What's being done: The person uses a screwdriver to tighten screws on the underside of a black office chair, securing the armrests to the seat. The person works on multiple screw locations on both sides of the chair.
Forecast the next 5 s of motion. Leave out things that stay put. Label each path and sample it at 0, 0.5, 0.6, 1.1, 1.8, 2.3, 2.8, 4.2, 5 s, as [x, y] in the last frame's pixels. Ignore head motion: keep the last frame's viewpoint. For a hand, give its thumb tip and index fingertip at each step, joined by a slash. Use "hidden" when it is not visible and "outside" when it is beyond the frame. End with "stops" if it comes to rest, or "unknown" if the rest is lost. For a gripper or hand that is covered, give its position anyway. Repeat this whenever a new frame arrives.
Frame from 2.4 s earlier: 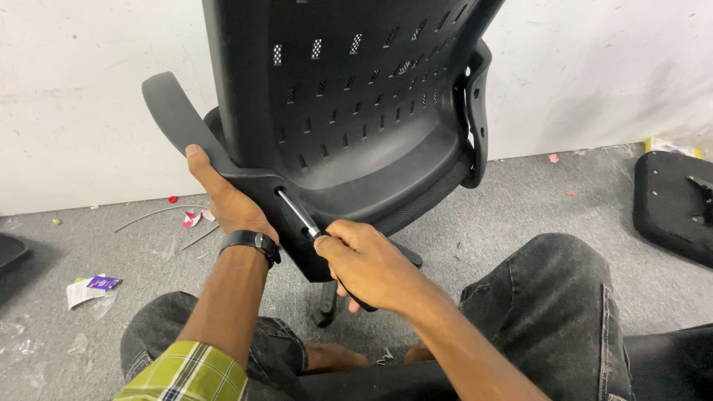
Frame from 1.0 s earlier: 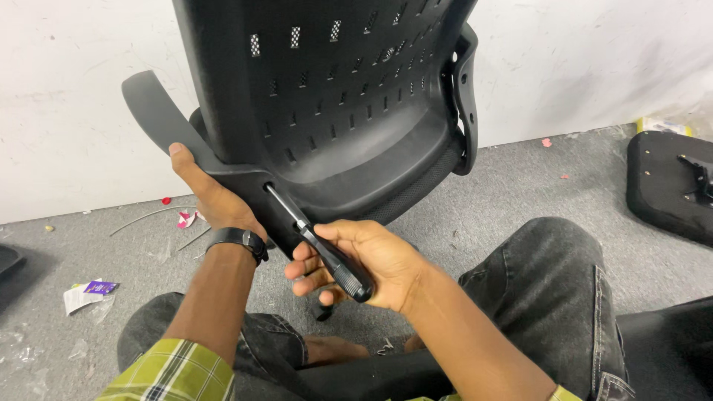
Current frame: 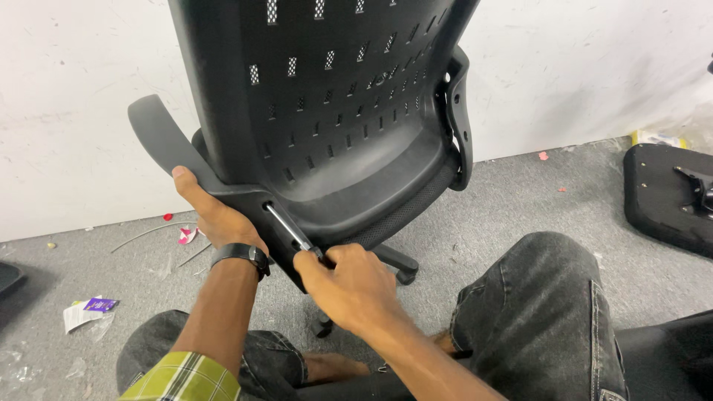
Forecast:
black-handled screwdriver: [315, 255] [314, 259] [313, 259] [301, 258] [303, 256] [298, 258] [299, 262] [300, 260] [296, 251]
left hand: [175, 173]/[220, 166] [175, 171]/[223, 163] [176, 170]/[222, 165] [177, 167]/[230, 168] [174, 165]/[228, 167] [177, 165]/[229, 176] [171, 167]/[227, 170] [172, 167]/[227, 180] [246, 185]/[237, 224]
right hand: [308, 258]/[320, 291] [321, 238]/[309, 267] [318, 239]/[305, 268] [288, 265]/[312, 275] [310, 230]/[293, 258] [283, 261]/[307, 271] [309, 239]/[290, 265] [298, 230]/[272, 244] [295, 247]/[303, 274]

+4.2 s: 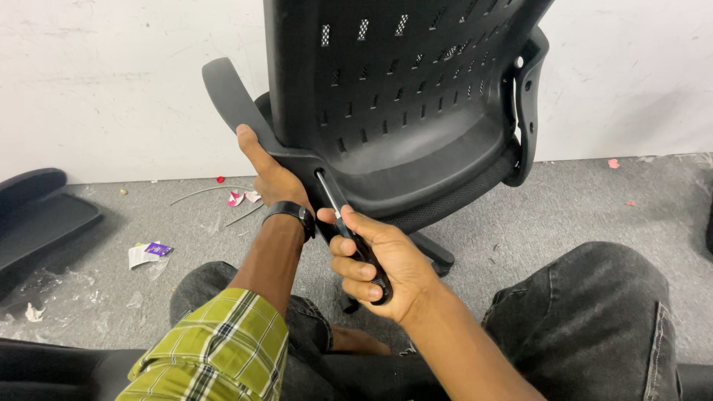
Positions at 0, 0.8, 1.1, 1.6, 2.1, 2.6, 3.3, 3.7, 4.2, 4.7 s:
left hand: [240, 130]/[284, 151] [304, 157]/[290, 193] [325, 171]/[319, 201] [324, 173]/[327, 195] [239, 125]/[292, 135] [261, 121]/[291, 119] [327, 187]/[329, 205] [322, 181]/[328, 193] [240, 140]/[269, 164] [241, 116]/[269, 123]
right hand: [351, 206]/[325, 216] [346, 222]/[349, 250] [345, 221]/[354, 245] [374, 226]/[338, 249] [359, 221]/[346, 246] [344, 241]/[363, 256] [338, 236]/[361, 251] [365, 214]/[325, 236] [367, 210]/[348, 229] [350, 226]/[340, 256]

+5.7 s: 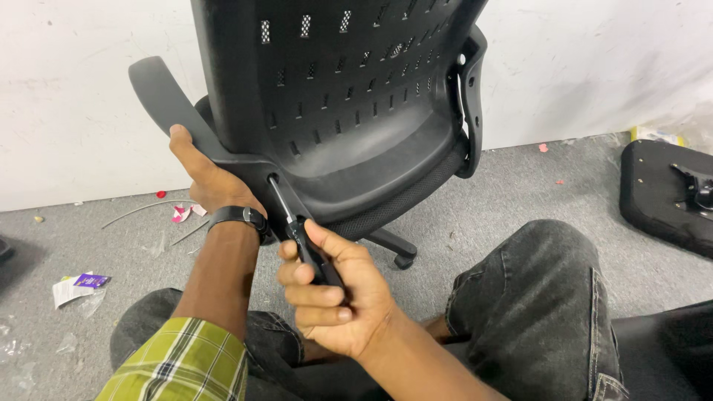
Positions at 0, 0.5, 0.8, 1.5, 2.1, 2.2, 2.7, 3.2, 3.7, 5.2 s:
left hand: [174, 128]/[220, 131] [171, 127]/[215, 130] [172, 126]/[216, 129] [173, 130]/[215, 135] [173, 129]/[215, 137] [173, 131]/[215, 140] [170, 129]/[213, 132] [172, 128]/[214, 137] [169, 127]/[214, 136] [176, 128]/[214, 146]
right hand: [310, 218]/[291, 245] [314, 239]/[303, 270] [326, 237]/[305, 256] [331, 215]/[308, 250] [313, 217]/[288, 244] [306, 221]/[290, 252] [314, 220]/[295, 256] [308, 225]/[294, 252] [303, 246]/[312, 273] [331, 225]/[306, 242]

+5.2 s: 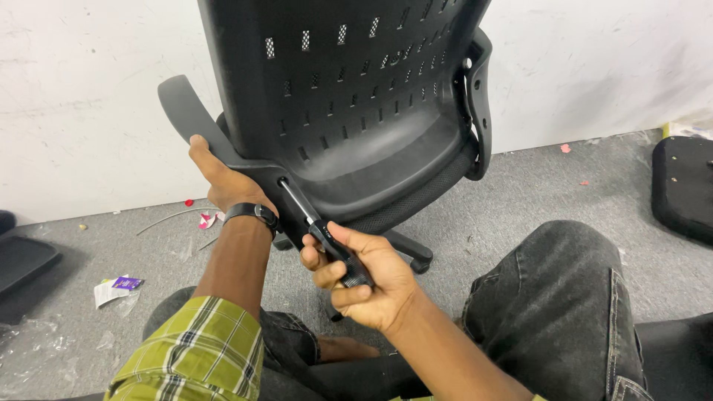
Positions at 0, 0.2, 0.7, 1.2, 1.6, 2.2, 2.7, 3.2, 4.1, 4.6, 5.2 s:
right hand: [338, 225]/[314, 241] [328, 219]/[305, 237] [307, 249]/[326, 251] [335, 232]/[316, 250] [321, 211]/[301, 241] [312, 222]/[320, 255] [308, 214]/[293, 240] [314, 229]/[326, 260] [302, 231]/[322, 234] [322, 222]/[286, 252] [311, 238]/[323, 271]

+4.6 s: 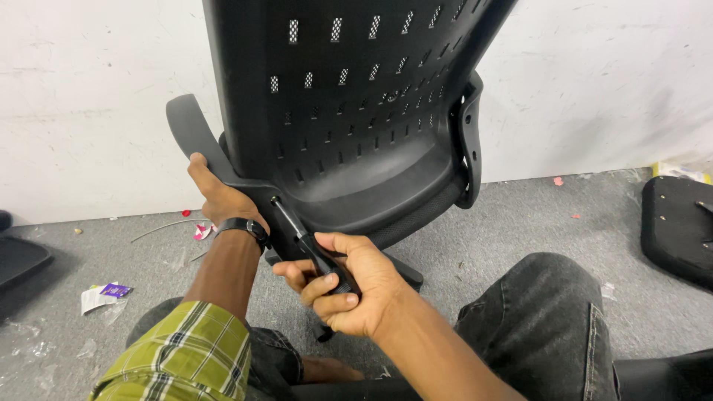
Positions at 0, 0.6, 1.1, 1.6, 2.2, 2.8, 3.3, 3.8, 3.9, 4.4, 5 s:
right hand: [320, 240]/[283, 266] [307, 254]/[316, 288] [308, 235]/[293, 265] [325, 236]/[302, 273] [303, 236]/[292, 267] [337, 228]/[301, 256] [301, 231]/[295, 254] [320, 228]/[287, 254] [325, 231]/[296, 247] [303, 241]/[317, 247] [331, 230]/[305, 248]

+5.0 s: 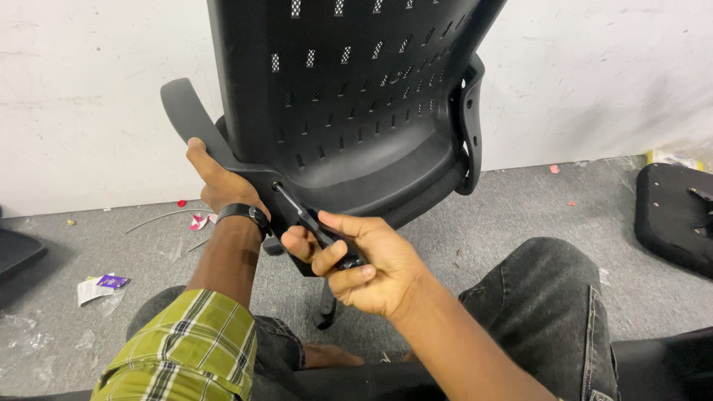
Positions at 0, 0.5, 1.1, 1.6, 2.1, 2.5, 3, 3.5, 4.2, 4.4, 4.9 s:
black-handled screwdriver: [316, 228] [313, 236] [310, 228] [321, 225] [311, 228] [309, 233] [319, 225] [316, 226] [322, 229] [319, 234] [311, 244]
right hand: [330, 215]/[304, 234] [312, 249]/[331, 260] [314, 206]/[284, 222] [313, 235]/[341, 251] [314, 208]/[293, 226] [299, 244]/[323, 253] [336, 214]/[307, 219] [304, 235]/[330, 251] [314, 245]/[337, 248] [325, 210]/[317, 255] [296, 261]/[328, 267]

